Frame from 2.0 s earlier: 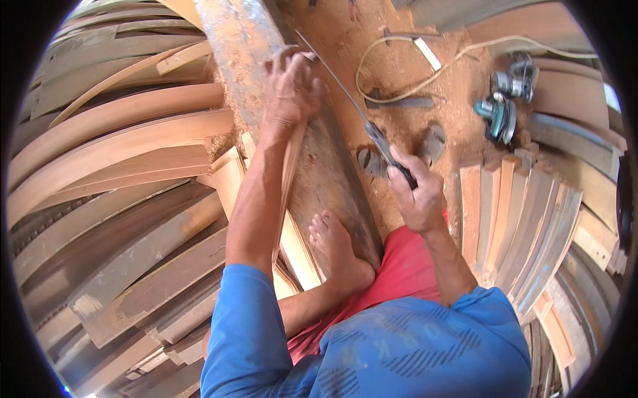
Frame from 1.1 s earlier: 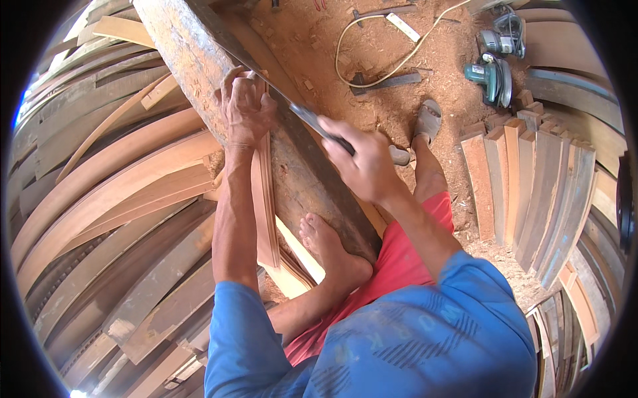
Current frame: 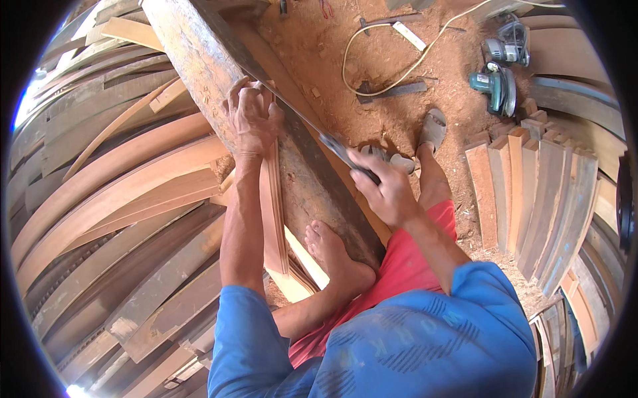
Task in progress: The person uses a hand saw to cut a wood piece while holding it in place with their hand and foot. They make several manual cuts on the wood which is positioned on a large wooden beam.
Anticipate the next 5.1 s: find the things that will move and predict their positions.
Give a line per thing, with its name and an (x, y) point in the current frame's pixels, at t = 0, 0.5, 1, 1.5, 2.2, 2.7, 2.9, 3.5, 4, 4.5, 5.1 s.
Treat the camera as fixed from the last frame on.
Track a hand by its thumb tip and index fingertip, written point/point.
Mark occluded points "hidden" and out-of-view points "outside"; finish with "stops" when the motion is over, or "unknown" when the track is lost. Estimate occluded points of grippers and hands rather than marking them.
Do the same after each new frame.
hand saw with black handle: (311, 128) (281, 105) (269, 96) (297, 123) (300, 121) (284, 103) (299, 117) (313, 53) (364, 108) (367, 113) (324, 136)
left hand: (270, 104)/(259, 91) (263, 108)/(253, 89) (260, 107)/(250, 91) (260, 110)/(249, 95) (258, 111)/(247, 100) (259, 110)/(248, 97) (256, 113)/(245, 99) (263, 106)/(233, 84) (260, 88)/(238, 92) (277, 94)/(239, 90) (303, 127)/(260, 90)
right hand: (348, 167)/(344, 147) (323, 146)/(316, 125) (317, 142)/(310, 122) (337, 156)/(329, 136) (340, 156)/(332, 135) (330, 144)/(322, 125) (342, 151)/(332, 129) (351, 92)/(344, 76) (402, 149)/(395, 133) (404, 159)/(403, 137) (358, 192)/(363, 159)

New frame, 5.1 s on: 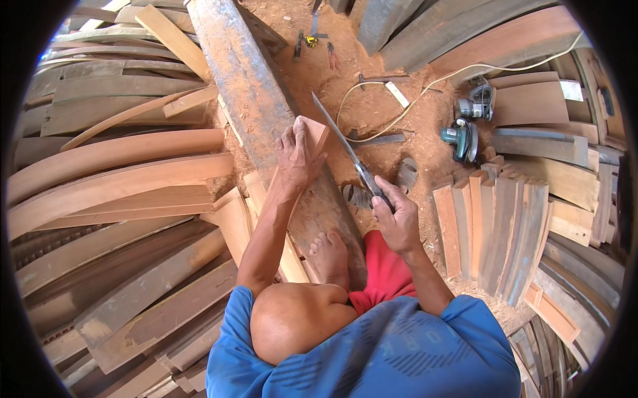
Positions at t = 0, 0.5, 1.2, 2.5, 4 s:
hand saw with black handle: (355, 160) (348, 159) (378, 152) (355, 187) (361, 141)
stack of thin reddish wood slats: (286, 199) (285, 198) (281, 197) (271, 141) (299, 187)
left hand: (323, 156)/(297, 119) (321, 157)/(297, 121) (338, 174)/(334, 137) (294, 143)/(252, 126) (319, 141)/(302, 112)
right hand: (376, 200)/(378, 180) (370, 193)/(368, 177) (391, 182)/(390, 168) (356, 202)/(357, 196) (383, 181)/(385, 167)

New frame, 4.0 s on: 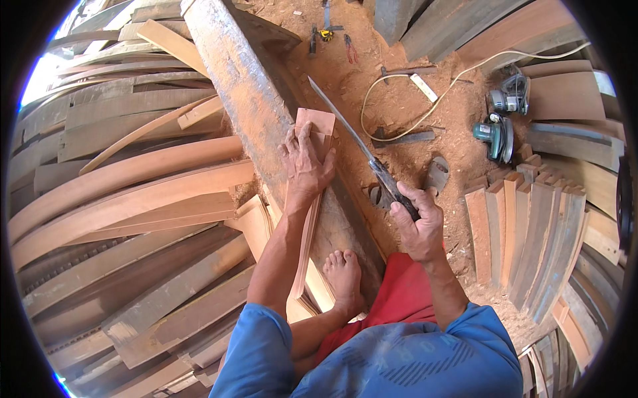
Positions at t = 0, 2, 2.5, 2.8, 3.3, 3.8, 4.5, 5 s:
hand saw with black handle: (369, 157) (372, 182) (368, 178) (371, 180) (359, 166) (368, 178) (354, 158) (365, 171)
stack of thin reddish wood slats: (308, 204) (324, 219) stops
left hand: (329, 151)/(306, 121) (326, 158)/(328, 142) (329, 156)/(329, 142) (327, 156)/(327, 142) (327, 155)/(329, 142) (327, 155)/(325, 142) (335, 162)/(325, 139) (335, 164)/(327, 140)
right hand: (395, 205)/(399, 186) (403, 221)/(402, 204) (400, 215)/(398, 196) (400, 215)/(398, 198) (393, 202)/(389, 187) (400, 214)/(397, 198) (387, 191)/(384, 173) (397, 209)/(395, 188)

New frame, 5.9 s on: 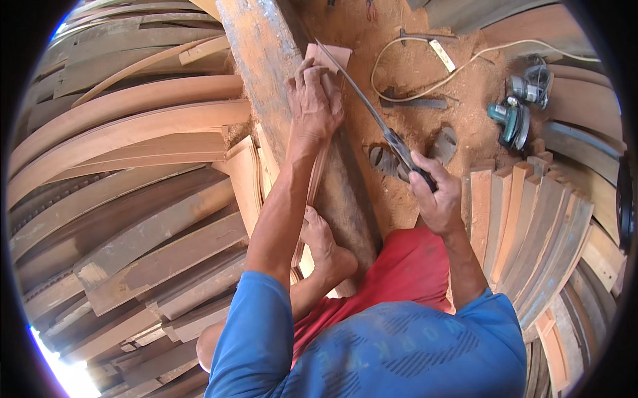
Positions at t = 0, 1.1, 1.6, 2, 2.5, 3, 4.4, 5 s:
hand saw with black handle: (382, 126) (363, 88) (365, 99) (374, 107) (378, 116) (345, 82) (350, 101) (356, 106)
stack of thin reddish wood slats: (317, 161) (324, 155) (320, 156) (321, 154) (319, 154) (318, 150) (303, 151) (306, 153)
left hand: (334, 90)/(326, 68) (345, 95)/(337, 68) (345, 98)/(338, 69) (341, 97)/(334, 68) (338, 97)/(333, 69) (336, 97)/(326, 76) (305, 79)/(275, 70) (308, 83)/(275, 71)
right hand: (414, 174)/(413, 153) (393, 133)/(393, 113) (401, 148)/(399, 127) (404, 161)/(405, 142) (405, 164)/(405, 145) (378, 130)/(379, 113) (382, 149)/(384, 130) (389, 146)/(390, 132)

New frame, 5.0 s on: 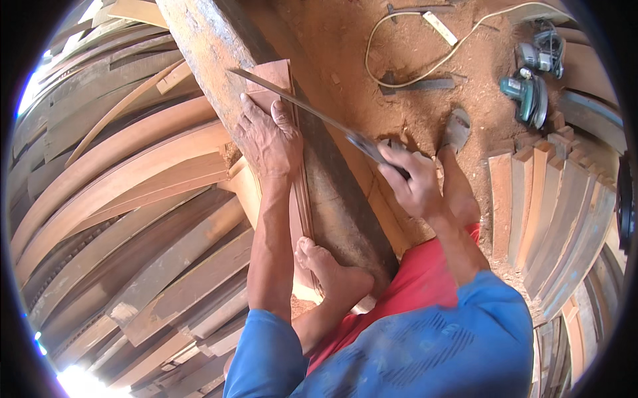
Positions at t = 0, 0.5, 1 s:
hand saw with black handle: (337, 126) (280, 93) (299, 103)
right hand: (383, 169)/(382, 151) (332, 131)/(327, 111) (350, 147)/(346, 126)

